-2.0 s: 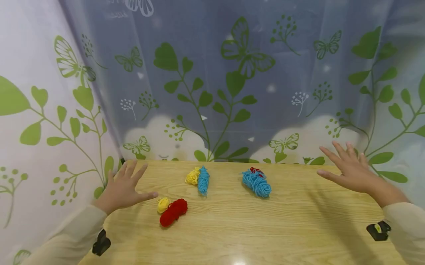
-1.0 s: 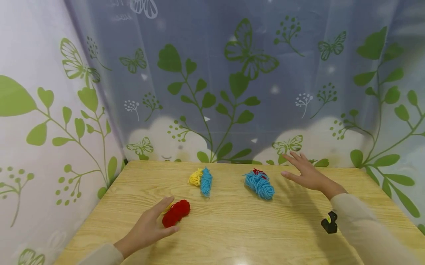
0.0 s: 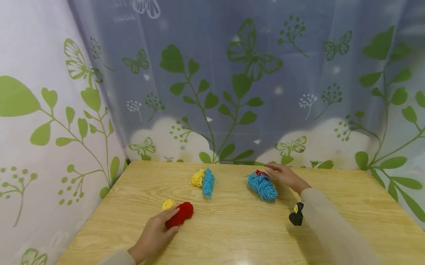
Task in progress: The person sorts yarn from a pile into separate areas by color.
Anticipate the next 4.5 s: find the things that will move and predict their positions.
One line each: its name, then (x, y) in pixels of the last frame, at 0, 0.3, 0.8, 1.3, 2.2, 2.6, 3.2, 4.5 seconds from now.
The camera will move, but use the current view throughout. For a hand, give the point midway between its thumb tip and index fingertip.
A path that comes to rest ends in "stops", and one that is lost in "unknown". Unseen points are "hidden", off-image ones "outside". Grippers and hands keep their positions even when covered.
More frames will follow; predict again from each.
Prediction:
small red yarn ball: (262, 174) (261, 174) (260, 174) (262, 174) (264, 172) (267, 167) (284, 168) (306, 225)
right hand: (263, 165) (260, 167) (258, 173) (259, 172) (259, 168) (263, 164) (278, 162) (298, 220)

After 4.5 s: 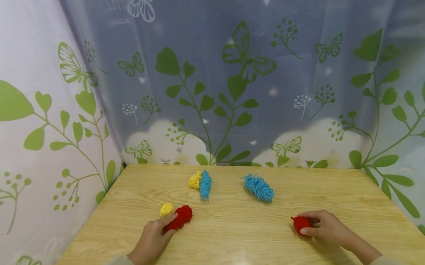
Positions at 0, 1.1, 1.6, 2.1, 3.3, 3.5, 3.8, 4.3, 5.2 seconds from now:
long red yarn skein: (179, 217) (210, 213) (259, 215) (285, 217) stops
left hand: (179, 217) (208, 211) (255, 210) (280, 214) (286, 217) (285, 215) (275, 209) (233, 196) (176, 200)

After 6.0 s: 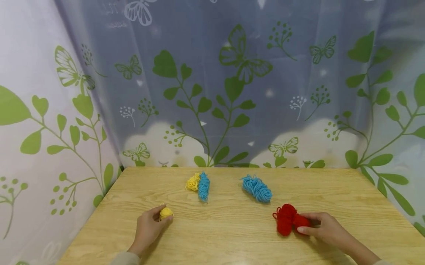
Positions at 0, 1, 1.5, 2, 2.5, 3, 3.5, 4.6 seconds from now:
right hand: (293, 218) (266, 187) (223, 174) (197, 172) (190, 172) (191, 178) (189, 183) (189, 183)

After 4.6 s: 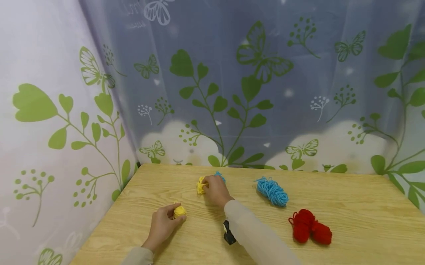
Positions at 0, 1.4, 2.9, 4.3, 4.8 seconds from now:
loose yellow yarn bundle: (201, 185) (196, 209) (191, 213) (194, 213) (194, 213)
right hand: (203, 182) (197, 202) (192, 204) (268, 183) (271, 188)

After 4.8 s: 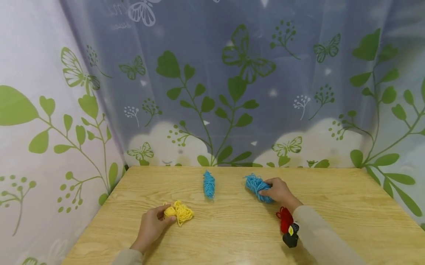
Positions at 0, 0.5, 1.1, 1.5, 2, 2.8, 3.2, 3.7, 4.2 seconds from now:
thin blue yarn skein: (209, 185) (209, 185) (209, 185) (209, 185) (209, 183) (216, 180) (230, 181) (243, 185) (250, 192)
left hand: (176, 207) (176, 207) (176, 194) (193, 174) (211, 178) (215, 178) (229, 178) (241, 183) (249, 187)

